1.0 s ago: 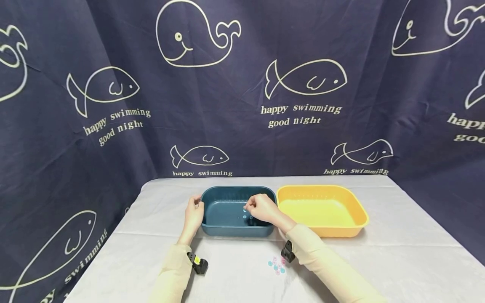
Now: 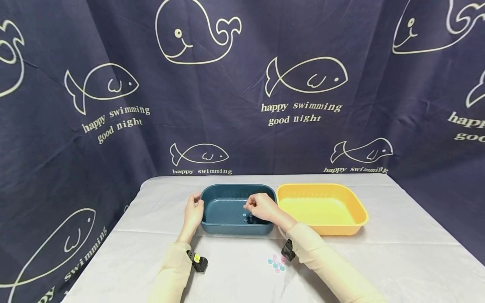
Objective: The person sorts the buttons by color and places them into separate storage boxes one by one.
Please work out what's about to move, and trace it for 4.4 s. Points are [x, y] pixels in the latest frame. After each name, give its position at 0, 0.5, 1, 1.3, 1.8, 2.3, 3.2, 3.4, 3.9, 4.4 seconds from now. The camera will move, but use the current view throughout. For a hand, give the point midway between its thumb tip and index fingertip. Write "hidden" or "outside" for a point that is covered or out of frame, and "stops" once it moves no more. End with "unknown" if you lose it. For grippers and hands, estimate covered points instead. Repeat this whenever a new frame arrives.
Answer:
light blue button: [245, 208] [246, 220] stops
right hand: [251, 209] [251, 209] [255, 211] [259, 213] [265, 219] [270, 227] [275, 242] [275, 244] [274, 251] [274, 261]

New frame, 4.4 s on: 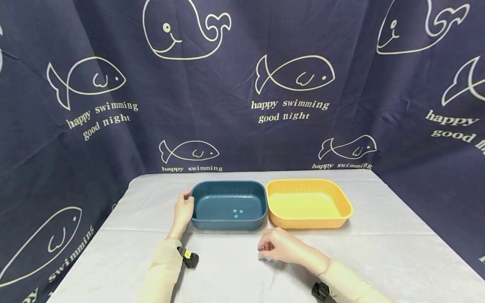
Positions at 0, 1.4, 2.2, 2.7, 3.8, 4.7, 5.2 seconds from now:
light blue button: [260, 256] [259, 256] [260, 243] [257, 226] [250, 209] [250, 199] [247, 199]
right hand: [263, 255] [265, 256] [268, 243] [264, 228] [257, 210] [257, 202] [254, 200]

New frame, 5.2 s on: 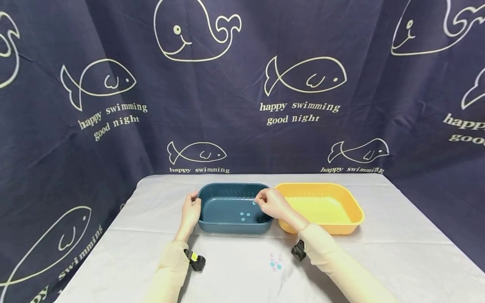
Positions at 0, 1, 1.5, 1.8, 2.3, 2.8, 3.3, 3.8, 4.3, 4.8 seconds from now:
light blue button: [255, 202] [254, 201] [255, 202] [256, 202] [257, 216] stops
right hand: [262, 204] [260, 201] [260, 202] [259, 202] [259, 202] [261, 205] [263, 209] [266, 215] [270, 223] [275, 232]

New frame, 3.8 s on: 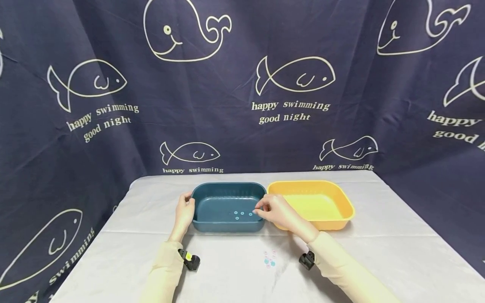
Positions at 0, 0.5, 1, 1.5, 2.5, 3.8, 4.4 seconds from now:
right hand: [259, 213] [262, 220] [267, 230] [271, 240] [276, 254] [277, 267] [278, 264]

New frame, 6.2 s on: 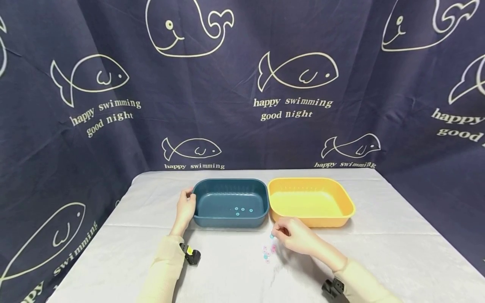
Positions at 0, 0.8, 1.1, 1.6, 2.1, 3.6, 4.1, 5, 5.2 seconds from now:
light blue button: [271, 237] [261, 213] [258, 208] [255, 204] [251, 204] [250, 196] [250, 195] [251, 208] [251, 208]
right hand: [280, 235] [269, 214] [266, 210] [263, 206] [258, 205] [255, 196] stops

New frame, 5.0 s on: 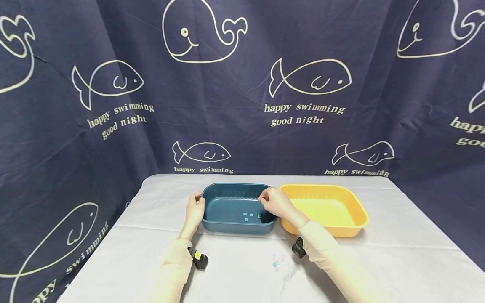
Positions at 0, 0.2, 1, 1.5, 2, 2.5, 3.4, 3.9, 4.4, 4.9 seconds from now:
right hand: [264, 201] [263, 203] [268, 214] [269, 222] [272, 232] [276, 240] [279, 258] [280, 267] stops

